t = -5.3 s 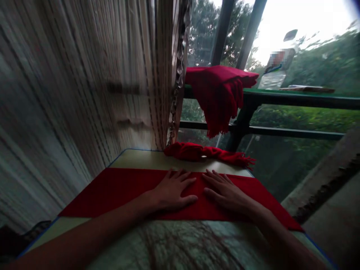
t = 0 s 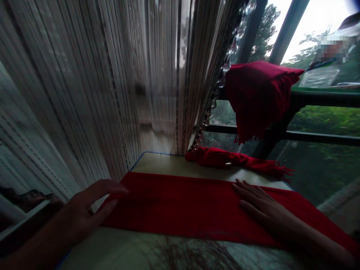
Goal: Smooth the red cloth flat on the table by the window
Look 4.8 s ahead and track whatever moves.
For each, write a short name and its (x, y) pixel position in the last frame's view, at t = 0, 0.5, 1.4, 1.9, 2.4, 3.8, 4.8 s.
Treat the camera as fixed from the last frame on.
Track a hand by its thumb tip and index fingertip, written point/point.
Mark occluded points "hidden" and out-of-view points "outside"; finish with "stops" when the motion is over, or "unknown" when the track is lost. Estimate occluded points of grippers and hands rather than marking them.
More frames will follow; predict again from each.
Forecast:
left hand: (114, 198)/(124, 191) (161, 176)/(157, 176) (169, 213)/(179, 187) (146, 190)/(149, 184) (146, 199)/(154, 178) (182, 212)/(189, 211) (178, 215)/(181, 218)
right hand: (239, 203)/(232, 186) (237, 202)/(231, 183) (229, 215)/(217, 188) (234, 219)/(222, 189) (236, 220)/(224, 189) (200, 213)/(188, 192) (203, 198)/(192, 186)

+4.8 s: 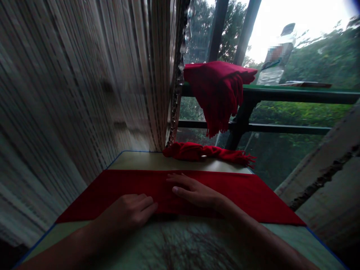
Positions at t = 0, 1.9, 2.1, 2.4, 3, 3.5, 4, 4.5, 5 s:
long flat red cloth: (179, 194) (157, 192) (159, 191) (160, 194) (173, 192) (174, 192) (172, 193) stops
left hand: (151, 209)/(155, 211) (101, 166)/(99, 174) (106, 172)/(104, 180) (120, 192)/(130, 183) (132, 196)/(143, 181) (141, 195)/(149, 180) (133, 205)/(142, 184) (109, 220)/(121, 219) (116, 205)/(121, 204)
right hand: (171, 190)/(166, 180) (105, 254)/(80, 240) (105, 246)/(78, 232) (153, 189)/(149, 177) (177, 199)/(171, 181) (187, 198)/(181, 181) stops

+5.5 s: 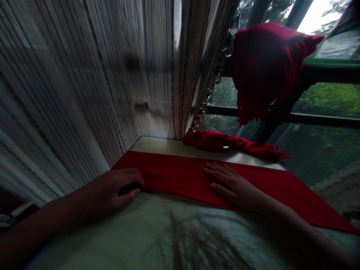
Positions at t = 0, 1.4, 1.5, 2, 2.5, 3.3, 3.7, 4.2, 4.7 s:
left hand: (138, 190)/(142, 192) (138, 193)/(145, 190) (138, 193)/(146, 191) (139, 192)/(145, 191) (139, 191)/(146, 192) (138, 199)/(143, 200) (142, 163)/(148, 158) (150, 191)/(158, 165) unknown
right hand: (211, 186)/(203, 170) (211, 186)/(203, 170) (211, 185)/(203, 169) (152, 157)/(153, 150) (150, 152)/(161, 156) (151, 152)/(161, 155) (164, 164)/(163, 161) (170, 197)/(169, 167) (171, 200)/(169, 168)

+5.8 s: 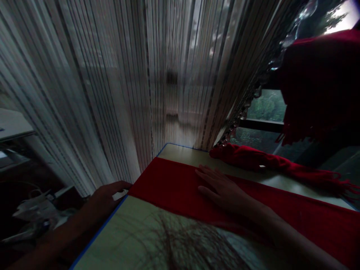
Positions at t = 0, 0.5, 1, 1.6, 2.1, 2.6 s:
left hand: (130, 197)/(135, 190) (127, 205)/(131, 200) unknown

